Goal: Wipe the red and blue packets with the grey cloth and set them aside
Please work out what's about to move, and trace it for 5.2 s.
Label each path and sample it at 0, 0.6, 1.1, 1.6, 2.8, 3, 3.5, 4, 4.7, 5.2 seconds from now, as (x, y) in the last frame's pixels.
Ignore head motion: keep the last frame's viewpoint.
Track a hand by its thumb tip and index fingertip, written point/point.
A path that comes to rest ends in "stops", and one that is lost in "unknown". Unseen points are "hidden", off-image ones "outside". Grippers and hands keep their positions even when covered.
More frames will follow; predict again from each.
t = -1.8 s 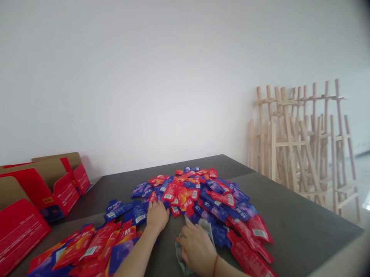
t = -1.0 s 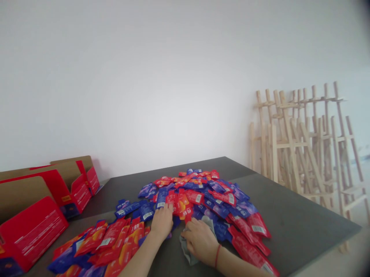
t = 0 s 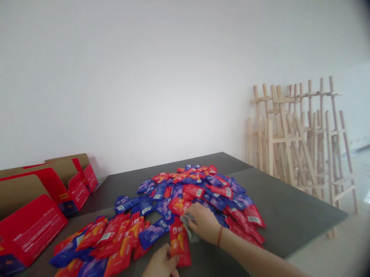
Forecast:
grey cloth: (190, 227) (198, 246) (199, 239) (198, 240) (206, 245) (204, 243) (202, 239) stops
red packet: (180, 242) (189, 257) (185, 247) (192, 256) (191, 251) (191, 252) (193, 252) (163, 243) (125, 232) (125, 232)
red packet: (180, 206) (180, 206) (180, 206) (180, 206) (180, 206) (180, 206) (180, 206) (180, 206) (183, 216) (177, 236)
left hand: (173, 250)/(177, 256) (188, 270)/(188, 233) (191, 275)/(186, 227) outside/(183, 226) outside/(185, 227) outside/(184, 228) (200, 264)/(189, 231) unknown
right hand: (189, 223)/(184, 220) (192, 244)/(188, 242) (192, 272)/(192, 267) (190, 241)/(187, 239) (199, 244)/(194, 243) (194, 243)/(191, 240) (198, 238)/(191, 235) (197, 239)/(189, 235) (198, 240)/(189, 236) (201, 235)/(190, 231)

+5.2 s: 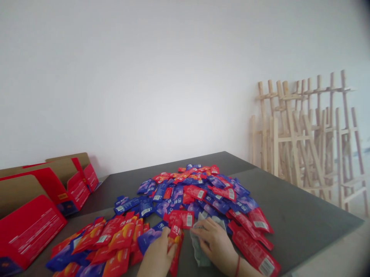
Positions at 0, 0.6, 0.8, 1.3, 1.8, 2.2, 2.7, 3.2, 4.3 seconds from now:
grey cloth: (202, 243) (201, 250) (201, 252) (205, 250) (198, 243) (204, 247) (205, 248) (206, 246) (202, 249)
red packet: (175, 245) (186, 266) (188, 265) (189, 263) (187, 258) (191, 263) (188, 261) (188, 261) (185, 250)
left hand: (172, 245)/(172, 230) outside/(192, 251) outside/(190, 253) outside/(185, 237) outside/(184, 232) outside/(184, 231) outside/(185, 231) outside/(188, 234) (186, 276)/(181, 231)
right hand: (202, 239)/(190, 235) (196, 244)/(189, 242) (192, 254)/(187, 251) (198, 250)/(192, 249) outside (195, 244)/(191, 242) (198, 268)/(193, 264) (204, 276)/(195, 273) (197, 267)/(190, 263)

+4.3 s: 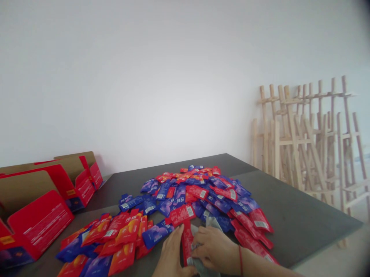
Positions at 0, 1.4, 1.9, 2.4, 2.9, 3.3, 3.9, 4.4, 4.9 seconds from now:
grey cloth: (203, 245) (201, 241) (198, 240) (202, 238) (201, 239) (200, 239) (202, 234) (202, 237) (200, 241)
red packet: (188, 246) (185, 243) (182, 241) (181, 246) (142, 237) (111, 229) stops
red packet: (181, 215) (181, 215) (181, 215) (181, 215) (181, 215) (181, 215) (188, 219) (184, 237) (187, 242)
left hand: (188, 271)/(183, 229) (190, 274)/(182, 226) (190, 273)/(183, 226) (175, 267)/(174, 226) unknown
right hand: (199, 263)/(192, 259) (194, 260)/(191, 254) (186, 259)/(187, 255) (198, 235)/(192, 234) (197, 237)/(190, 236) (197, 238)/(190, 236) (202, 230)/(193, 228) (198, 236)/(190, 233) (194, 243)/(189, 241)

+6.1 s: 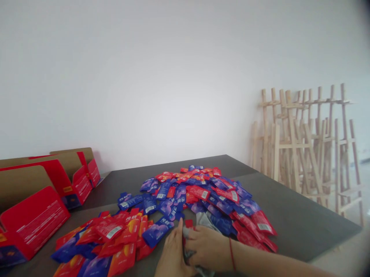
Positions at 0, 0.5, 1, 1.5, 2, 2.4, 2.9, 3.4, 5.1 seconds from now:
grey cloth: (201, 241) (207, 224) (209, 244) (210, 241) (211, 244) (211, 246) (203, 247) (200, 236) (194, 233)
red packet: (187, 237) (194, 247) (191, 246) (190, 244) (196, 241) (185, 233) (186, 236) (181, 233) hidden
left hand: (192, 271)/(181, 221) (196, 273)/(180, 220) (195, 274)/(182, 220) (193, 272)/(183, 221) (194, 266)/(199, 232) (184, 252)/(190, 237) (188, 262)/(181, 221) (188, 266)/(180, 220) unknown
right hand: (192, 265)/(192, 263) (192, 230)/(192, 229) (199, 251)/(193, 247) (199, 261)/(193, 256) (210, 244)/(199, 241) (211, 245)/(199, 241) (197, 252)/(191, 249) (186, 250)/(187, 248) (191, 234)/(182, 230)

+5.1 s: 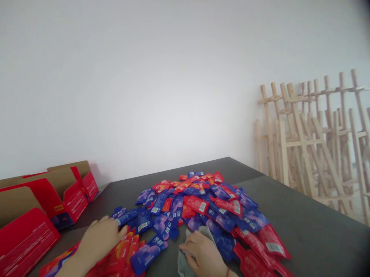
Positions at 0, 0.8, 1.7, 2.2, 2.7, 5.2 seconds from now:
grey cloth: (191, 255) (193, 251) (193, 248) (197, 242) (201, 237) (212, 269)
blue packet with barcode: (126, 218) (110, 224) (105, 226) stops

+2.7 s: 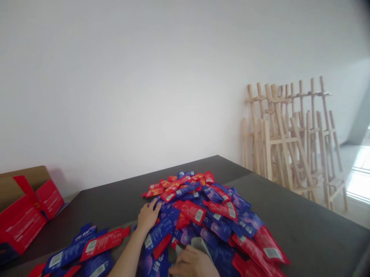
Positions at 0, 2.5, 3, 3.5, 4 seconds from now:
grey cloth: (194, 248) outside outside outside outside

